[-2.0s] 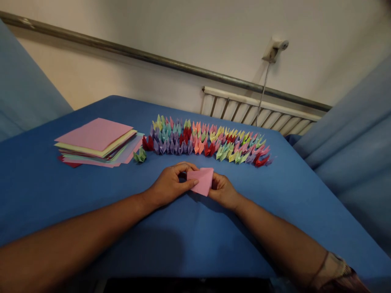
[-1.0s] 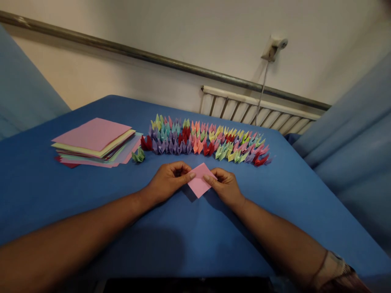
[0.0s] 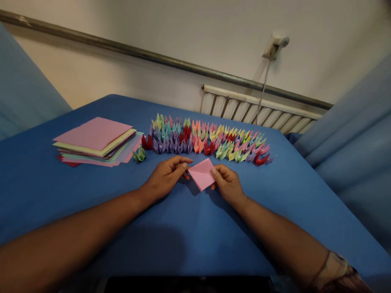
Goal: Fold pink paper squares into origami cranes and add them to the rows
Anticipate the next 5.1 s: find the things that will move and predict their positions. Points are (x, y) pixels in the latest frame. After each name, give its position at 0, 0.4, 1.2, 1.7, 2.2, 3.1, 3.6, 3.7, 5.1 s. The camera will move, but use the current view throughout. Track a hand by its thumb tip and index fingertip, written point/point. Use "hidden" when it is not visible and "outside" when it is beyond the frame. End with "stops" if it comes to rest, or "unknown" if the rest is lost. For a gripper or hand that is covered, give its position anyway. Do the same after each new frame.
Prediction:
left hand: (190, 164)/(193, 163) (197, 174)/(194, 180) (192, 164)/(191, 157) (196, 184)/(201, 175) (195, 180)/(201, 169) (190, 184)/(196, 182) (186, 183)/(194, 175) (186, 183)/(193, 174) (190, 176)/(185, 179)
right hand: (211, 170)/(209, 177) (209, 171)/(207, 174) (205, 174)/(205, 166) (204, 175)/(206, 165) (208, 173)/(207, 161) (206, 179)/(208, 163) (201, 187)/(197, 181) (200, 188)/(198, 181) (203, 181)/(203, 184)

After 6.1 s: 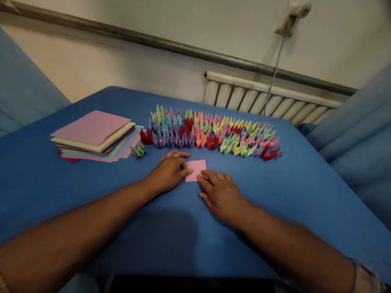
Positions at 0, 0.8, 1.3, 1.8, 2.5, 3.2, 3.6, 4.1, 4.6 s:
left hand: (191, 170)/(186, 173) (191, 170)/(186, 173) (191, 169)/(185, 173) (188, 168)/(184, 167) (194, 179)/(200, 179) (196, 185)/(201, 179) (196, 186)/(201, 177) (194, 189)/(201, 178) (195, 187)/(199, 180)
right hand: (201, 193)/(196, 177) (201, 193)/(196, 176) (201, 193)/(196, 176) (201, 192)/(196, 176) (206, 167)/(199, 162) (209, 175)/(199, 168) (206, 184)/(204, 187) (206, 187)/(200, 179) (207, 186)/(203, 183)

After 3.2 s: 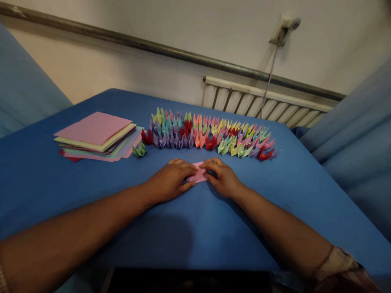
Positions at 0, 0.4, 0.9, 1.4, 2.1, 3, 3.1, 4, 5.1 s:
left hand: (195, 184)/(199, 179) (195, 184)/(199, 177) (193, 188)/(199, 178) (193, 186)/(197, 179) (194, 180)/(193, 182) (196, 182)/(193, 182) (197, 183)/(195, 180) (196, 182)/(201, 183) (186, 178)/(195, 179)
right hand: (207, 175)/(198, 167) (204, 183)/(202, 186) (204, 186)/(198, 179) (205, 185)/(201, 182) (206, 177)/(208, 180) (207, 175)/(209, 179) (208, 175)/(209, 179) (210, 176)/(210, 177) (206, 187)/(199, 177)

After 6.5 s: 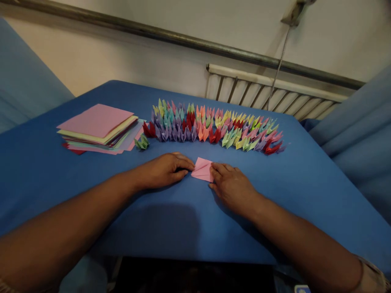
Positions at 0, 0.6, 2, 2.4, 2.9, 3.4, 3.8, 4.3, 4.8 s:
left hand: (190, 173)/(197, 174) (189, 173)/(196, 175) (191, 184)/(208, 171) (201, 184)/(209, 178) (203, 196)/(205, 181) (198, 180)/(205, 181) (203, 185)/(203, 184) (201, 183)/(204, 180) (198, 173)/(197, 176)
right hand: (211, 183)/(209, 171) (209, 172)/(208, 174) (210, 172)/(209, 169) (214, 167)/(213, 158) (212, 173)/(213, 171) (212, 185)/(204, 175) (206, 192)/(205, 178) (208, 180)/(207, 179) (210, 172)/(212, 176)

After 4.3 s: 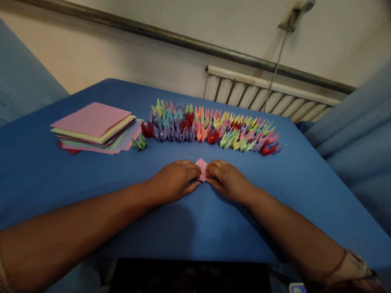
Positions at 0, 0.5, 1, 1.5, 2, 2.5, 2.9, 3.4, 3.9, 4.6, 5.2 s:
folded pink origami paper: (202, 170) (203, 168) (202, 168) (203, 168) (205, 168) (202, 152) (207, 159) (206, 157) (214, 167) (210, 176) (211, 159)
left hand: (200, 183)/(203, 180) (196, 174)/(195, 177) (195, 180)/(203, 178) (197, 183)/(199, 181) (201, 177)/(198, 177) (197, 153)/(194, 153) (205, 160)/(199, 158) (204, 161)/(201, 154) (206, 169)/(217, 169) (211, 167)/(207, 168) (206, 159)/(199, 160)
right hand: (207, 180)/(206, 180) (208, 172)/(211, 176) (213, 184)/(204, 175) (212, 188)/(205, 179) (215, 165)/(213, 168) (221, 151)/(217, 149) (207, 161)/(210, 161) (211, 160)/(214, 155) (212, 166)/(212, 148) (205, 175)/(207, 150) (217, 154)/(218, 159)

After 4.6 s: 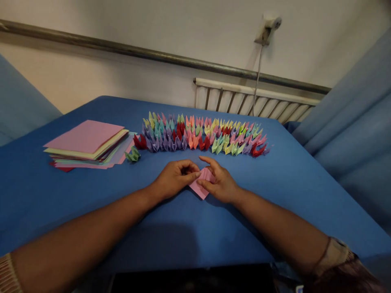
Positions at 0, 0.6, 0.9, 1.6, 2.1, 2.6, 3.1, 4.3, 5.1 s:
folded pink origami paper: (203, 183) (203, 166) (200, 171) (199, 187) (204, 170) (196, 168) (194, 166) (194, 166) (195, 169)
left hand: (202, 174)/(200, 175) (198, 167)/(192, 168) (200, 168)/(196, 169) (204, 179)/(199, 177) (202, 175)/(196, 175) (194, 160)/(189, 163) (192, 160)/(187, 162) (191, 159)/(186, 161) (191, 163)/(188, 165)
right hand: (198, 182)/(199, 158) (208, 161)/(210, 166) (204, 165)/(211, 175) (198, 175)/(209, 184) (209, 160)/(211, 167) (210, 161)/(204, 168) (204, 166)/(202, 170) (200, 176)/(199, 169) (199, 177)/(199, 165)

